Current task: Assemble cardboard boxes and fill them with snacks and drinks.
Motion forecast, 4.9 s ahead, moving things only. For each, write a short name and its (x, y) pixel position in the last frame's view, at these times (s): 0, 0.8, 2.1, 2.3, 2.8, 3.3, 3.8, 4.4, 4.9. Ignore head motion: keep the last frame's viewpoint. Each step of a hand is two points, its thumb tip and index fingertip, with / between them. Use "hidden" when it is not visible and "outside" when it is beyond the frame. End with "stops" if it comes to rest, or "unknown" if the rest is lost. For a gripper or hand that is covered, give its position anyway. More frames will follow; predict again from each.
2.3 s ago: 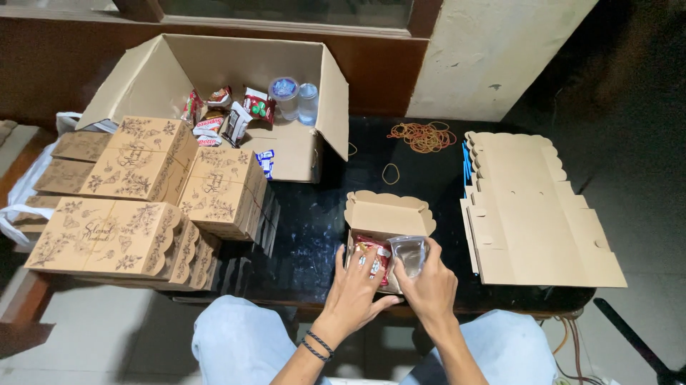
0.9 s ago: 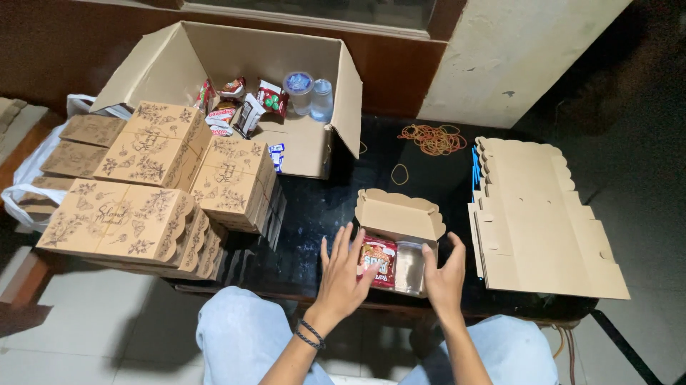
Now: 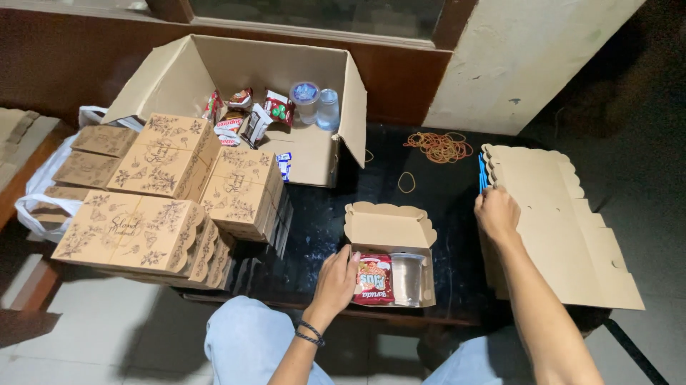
floral cardboard snack box: (389, 255) (389, 258) (394, 253) (393, 252) (395, 254) (394, 251) (396, 273) (395, 276) (393, 266)
blue straw: hidden (477, 180) (388, 256) (388, 255) (388, 272) (388, 272) hidden hidden hidden
left hand: (359, 260)/(353, 249) (363, 263)/(356, 260) (366, 261)/(358, 245) (365, 260)/(359, 246) (365, 258)/(358, 245) (367, 257)/(350, 230) (354, 260)/(363, 237) (359, 315)/(368, 248) (354, 300)/(370, 249)
right hand: (481, 196)/(482, 198) (481, 198)/(476, 199) (403, 275)/(401, 263) (403, 274)/(401, 264) (438, 258)/(433, 256) (434, 246)/(433, 236) (436, 259)/(427, 245) (425, 318)/(430, 243) (425, 300)/(423, 247)

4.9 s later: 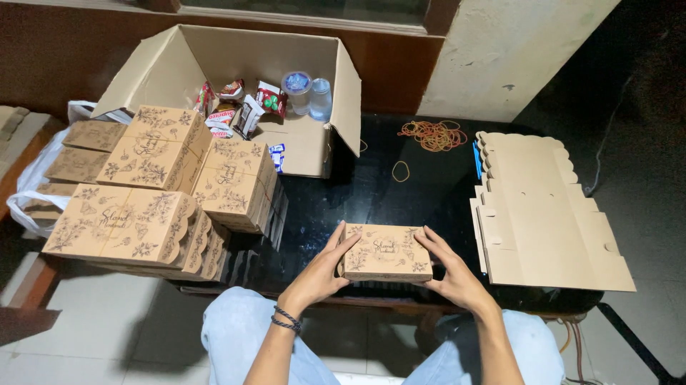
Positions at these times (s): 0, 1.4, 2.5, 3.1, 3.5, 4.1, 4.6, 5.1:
left hand: (347, 287)/(362, 237) (359, 258)/(350, 242) (358, 259)/(343, 238) (356, 256)/(349, 250) (356, 255)/(350, 254) (354, 255)/(341, 260) (354, 255)/(345, 259) (351, 253)/(335, 259)
right hand: (418, 286)/(415, 234) (411, 264)/(420, 228) (406, 264)/(422, 227) (408, 254)/(426, 226) (407, 253)/(425, 226) (407, 254)/(424, 225) (418, 252)/(436, 239) (416, 255)/(435, 243)

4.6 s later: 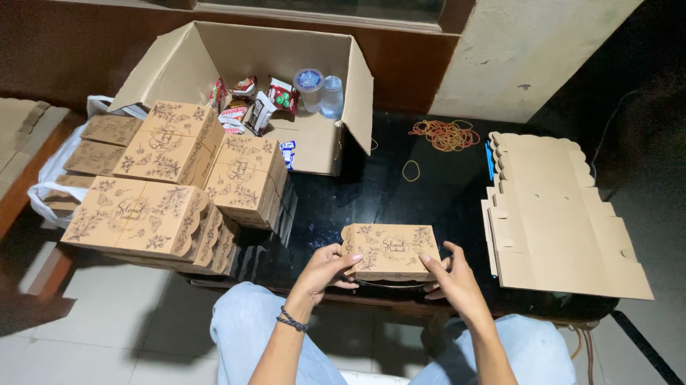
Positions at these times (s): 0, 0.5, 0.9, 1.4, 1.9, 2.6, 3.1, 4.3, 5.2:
left hand: (360, 256)/(351, 259) (358, 254)/(341, 260) (358, 251)/(349, 249) (358, 252)/(350, 250) (349, 247)/(346, 255) (343, 243)/(349, 249) (346, 249)/(349, 253) (345, 249)/(346, 252) (332, 255)/(341, 250)
right hand: (425, 255)/(444, 242) (423, 257)/(443, 246) (425, 254)/(433, 248) (420, 261)/(427, 248) (422, 256)/(422, 251) (422, 256)/(422, 251) (422, 256)/(422, 252) (422, 256)/(421, 251) (341, 256)/(346, 254)

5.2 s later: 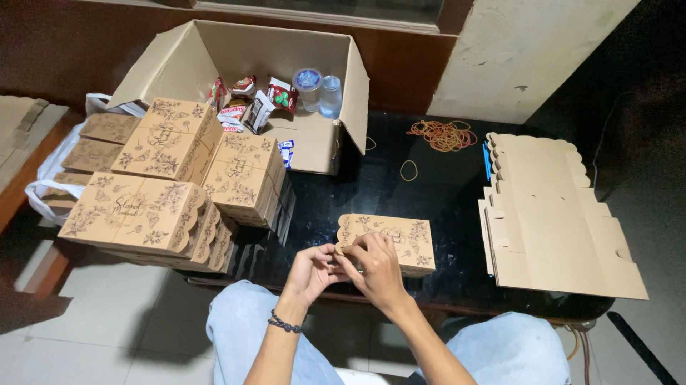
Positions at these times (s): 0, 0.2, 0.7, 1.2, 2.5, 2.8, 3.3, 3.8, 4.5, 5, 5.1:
left hand: (331, 255)/(340, 251) (336, 262)/(345, 253) (342, 258)/(347, 254) stops
right hand: (340, 256)/(346, 255) (342, 253)/(345, 257) (346, 249)/(349, 254) (347, 251)/(351, 254) (347, 252)/(352, 255) (347, 252)/(354, 253) (348, 253)/(349, 250) (356, 253)/(345, 250) (352, 244)/(343, 227) (351, 247)/(340, 239) (351, 250)/(345, 250)

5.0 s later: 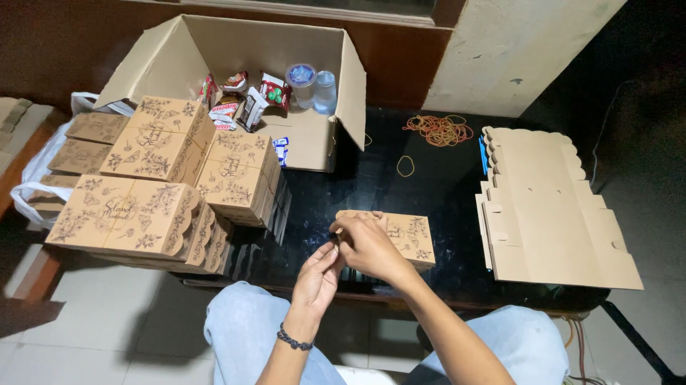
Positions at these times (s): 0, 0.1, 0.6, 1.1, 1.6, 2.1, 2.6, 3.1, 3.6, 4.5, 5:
right hand: (344, 243)/(334, 235) (344, 246)/(339, 246) (347, 239)/(336, 242) (346, 247)/(351, 252) (349, 249)/(359, 249) (351, 253)/(352, 252) (352, 266)/(342, 251) (345, 257)/(353, 251) (343, 243)/(347, 243) (439, 234)/(459, 220) (355, 268)/(360, 272)

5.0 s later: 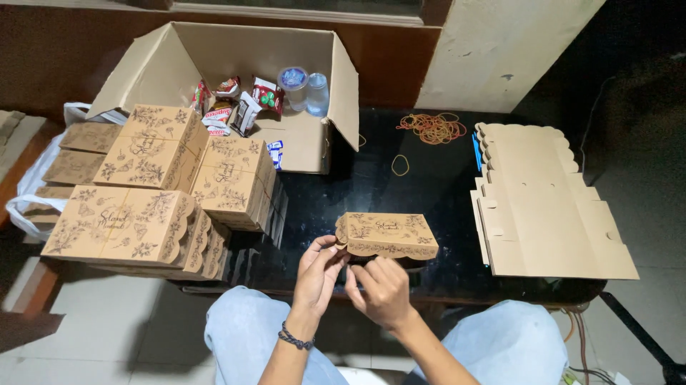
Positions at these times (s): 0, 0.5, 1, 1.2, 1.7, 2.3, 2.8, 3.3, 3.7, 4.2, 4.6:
left hand: (336, 247)/(334, 240) (336, 245)/(341, 237) (343, 230)/(343, 215) (346, 221)/(348, 206) (347, 219)/(348, 204) (347, 216)/(349, 206) (351, 233)/(357, 211) (346, 258)/(354, 234) (340, 272)/(354, 243) (354, 268)/(357, 242) (359, 269)/(359, 242)
right hand: (349, 268)/(354, 272) (342, 250)/(341, 244) (348, 233)/(345, 228) (346, 222)/(345, 218) (352, 219)/(347, 217) (359, 221)/(349, 218) (434, 249)/(470, 210) (439, 268)/(434, 237) (432, 281)/(418, 241) (417, 274)/(419, 242) (415, 272)/(420, 240)

